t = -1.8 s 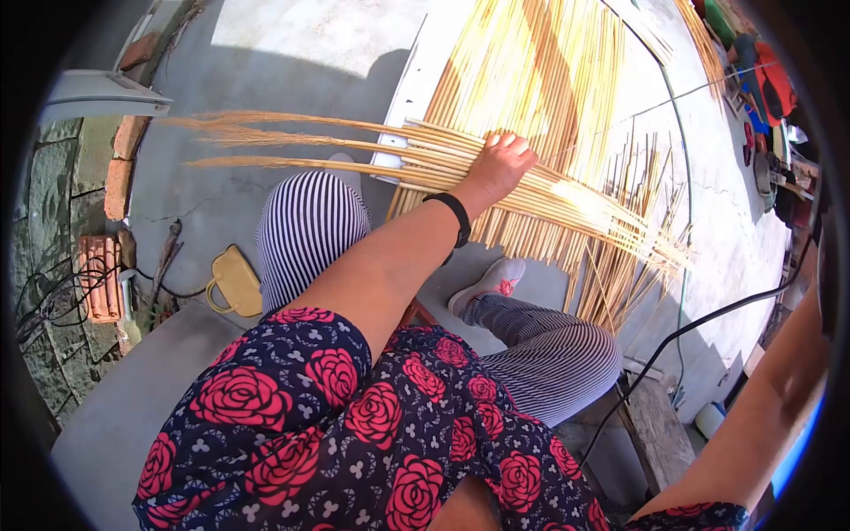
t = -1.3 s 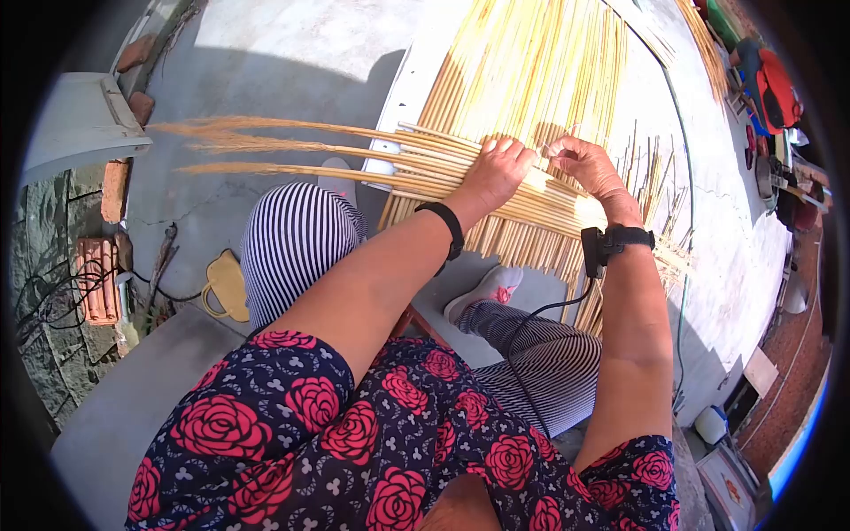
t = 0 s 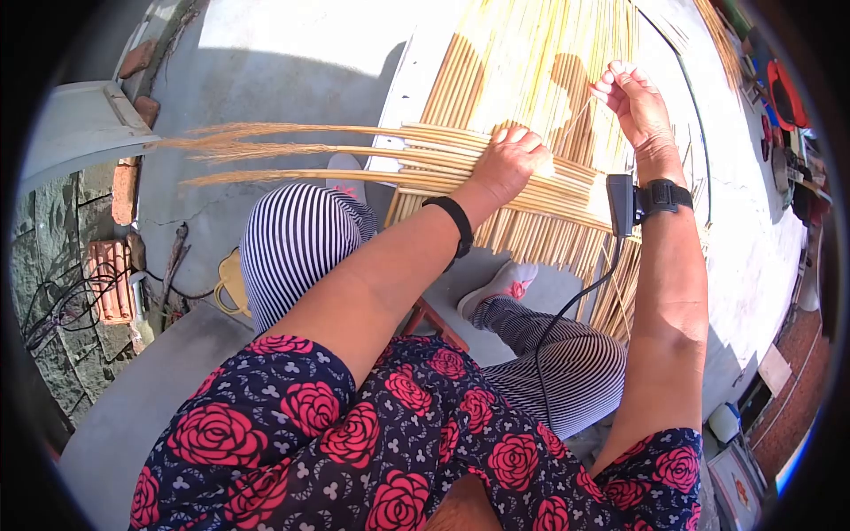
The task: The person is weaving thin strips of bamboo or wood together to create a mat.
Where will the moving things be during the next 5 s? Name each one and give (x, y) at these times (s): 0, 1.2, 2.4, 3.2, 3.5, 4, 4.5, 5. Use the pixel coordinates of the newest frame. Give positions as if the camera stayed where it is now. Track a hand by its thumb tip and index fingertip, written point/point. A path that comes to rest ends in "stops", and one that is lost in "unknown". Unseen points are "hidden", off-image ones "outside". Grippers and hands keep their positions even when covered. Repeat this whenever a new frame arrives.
stitched panel of reed stalks: (511, 175) (511, 173) (503, 173) (519, 178) (520, 180) (530, 188) (554, 186) (555, 181)
needle with white string: (604, 80) (593, 74) hidden (542, 138) (597, 168) (562, 154) (523, 142) (523, 142)

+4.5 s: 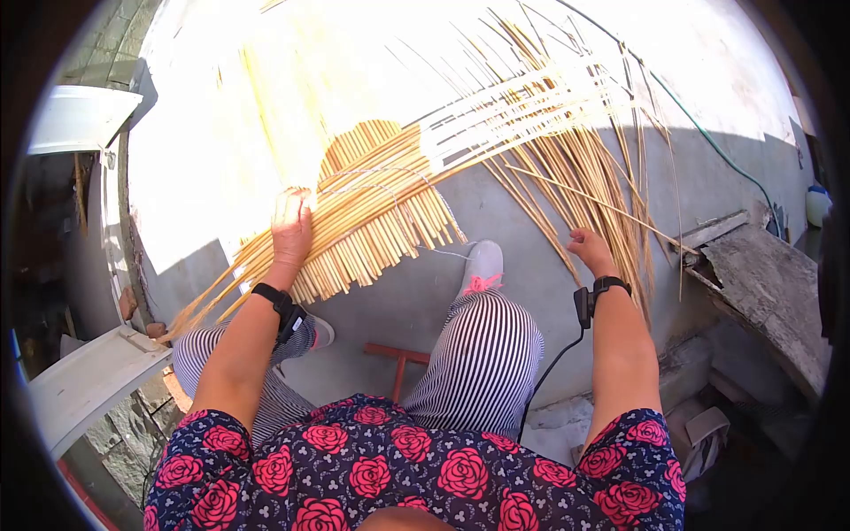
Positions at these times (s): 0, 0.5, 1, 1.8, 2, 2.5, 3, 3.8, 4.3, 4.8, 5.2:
stitched panel of reed stalks: (348, 198) (362, 187) (363, 194) (357, 192) (352, 195) (350, 200) (352, 194) (351, 198) stops
bundle of tasseled reed stalks: (571, 166) (571, 166) (561, 175) (512, 176) (490, 194) (491, 185) (509, 194) (524, 191) (527, 186) (531, 189) (531, 203)
right hand: (566, 248)/(571, 234) (558, 203)/(561, 185) (518, 148)/(522, 147) (531, 204)/(561, 190) (507, 227)/(536, 197) (515, 215)/(520, 197) (518, 216)/(526, 203) (516, 225)/(533, 214) (509, 208)/(541, 200) (479, 193)/(484, 197) (530, 248)/(551, 239)

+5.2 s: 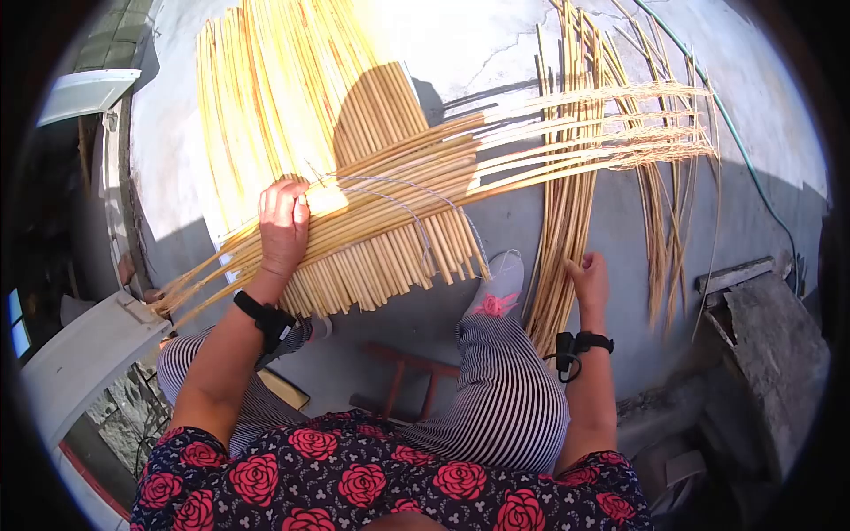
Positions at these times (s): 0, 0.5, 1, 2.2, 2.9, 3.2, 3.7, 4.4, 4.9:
stitched panel of reed stalks: (351, 202) (356, 200) (358, 195) (310, 234) (287, 247) (307, 231) (316, 220) (318, 225) (304, 231)
bundle of tasseled reed stalks: (567, 212) (559, 210) (573, 219) (810, 288) (121, 127) (145, 122) (155, 202) (197, 295) (197, 295)
needle with white string: (316, 174) (316, 174) (316, 174) hidden hidden hidden hidden hidden (337, 157)
left hand: (302, 201)/(302, 188) (300, 200)/(302, 188) (300, 199)/(301, 189) (293, 209)/(297, 200) (279, 223)/(279, 229) (299, 202)/(302, 206) (311, 198)/(310, 199) (311, 199)/(316, 194) (302, 209)/(304, 204)
right hand: (559, 269)/(583, 261) (548, 250)/(575, 229) (560, 255)/(579, 244) (731, 373)/(765, 337) (151, 54)/(110, 68) (170, 55)/(148, 69) (156, 158)/(150, 174) (162, 154)/(168, 136) (323, 163)/(345, 147)

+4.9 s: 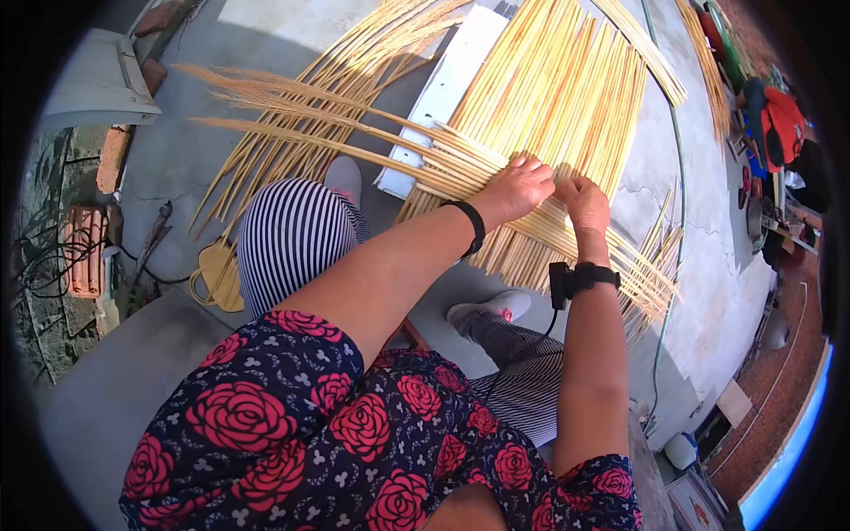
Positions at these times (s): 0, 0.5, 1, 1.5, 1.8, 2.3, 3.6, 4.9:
needle with white string: (560, 183) (633, 217) hidden (799, 364) hidden (561, 185) (565, 187) (569, 184)
left hand: (542, 195)/(542, 192) (543, 196)/(543, 195) (542, 193)/(545, 194) (542, 193)/(544, 195) (543, 194)/(543, 193) (544, 195)/(543, 193) (278, 200)/(271, 189) (221, 167)/(220, 161)
right hand: (566, 184)/(573, 187) (631, 201)/(629, 209) unknown

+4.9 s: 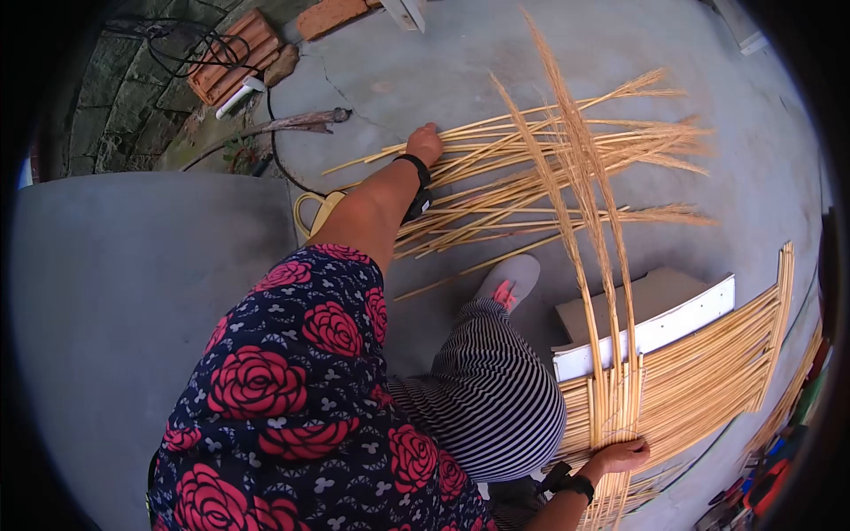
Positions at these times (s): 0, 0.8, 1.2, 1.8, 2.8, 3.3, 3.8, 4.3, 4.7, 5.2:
pair of tasseled reed stalks: (498, 123) (504, 131) (506, 132) (460, 131) (300, 97) (227, 112) (364, 179) (373, 102) outside (680, 388)
left hand: (432, 136)/(435, 129) (446, 147)/(448, 143) (453, 149)/(456, 146) (412, 180)/(409, 176) (276, 282)/(277, 287) (399, 189)/(410, 186) (537, 274)/(539, 268) (491, 272)/(492, 262) (628, 480)/(644, 428) (677, 457)/(678, 446)

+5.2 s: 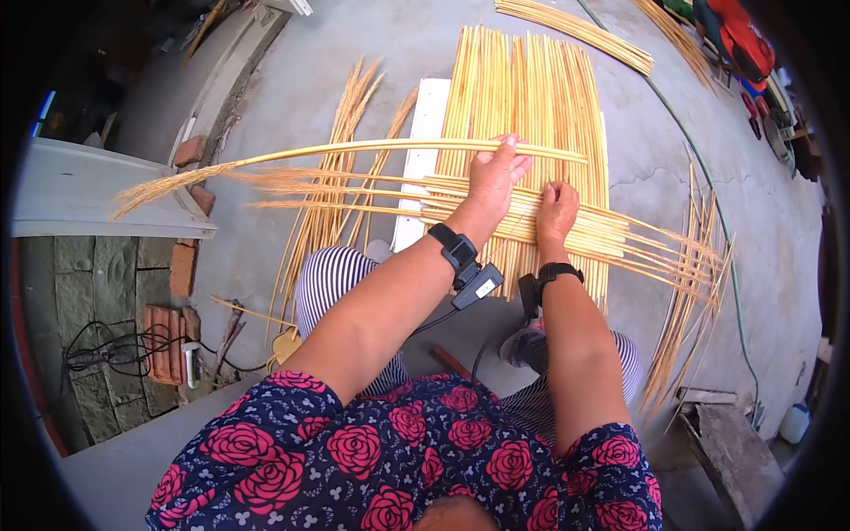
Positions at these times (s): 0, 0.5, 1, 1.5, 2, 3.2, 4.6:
stitched panel of reed stalks: (525, 214) (524, 215) (513, 219) (513, 219) (513, 219) (507, 218) (519, 223)
pair of tasseled reed stalks: (398, 143) (414, 170) (415, 165) (404, 160) (431, 156) (447, 179) (451, 181)
needle with white string: (556, 190) (554, 192) (550, 188) (577, 179) (621, 216) (603, 219) (677, 231)
left hand: (511, 137)/(515, 137) (500, 153)/(509, 154) (500, 157)/(511, 159) (511, 160)/(516, 162) (512, 163)/(517, 175) (532, 196)/(538, 184) (531, 197)/(536, 190)
right hand: (548, 187)/(551, 188) (547, 188)/(550, 188) (552, 171)/(552, 176) (581, 167)/(576, 168) (625, 201)/(622, 205) (603, 202)/(602, 206) (679, 213)/(680, 220)

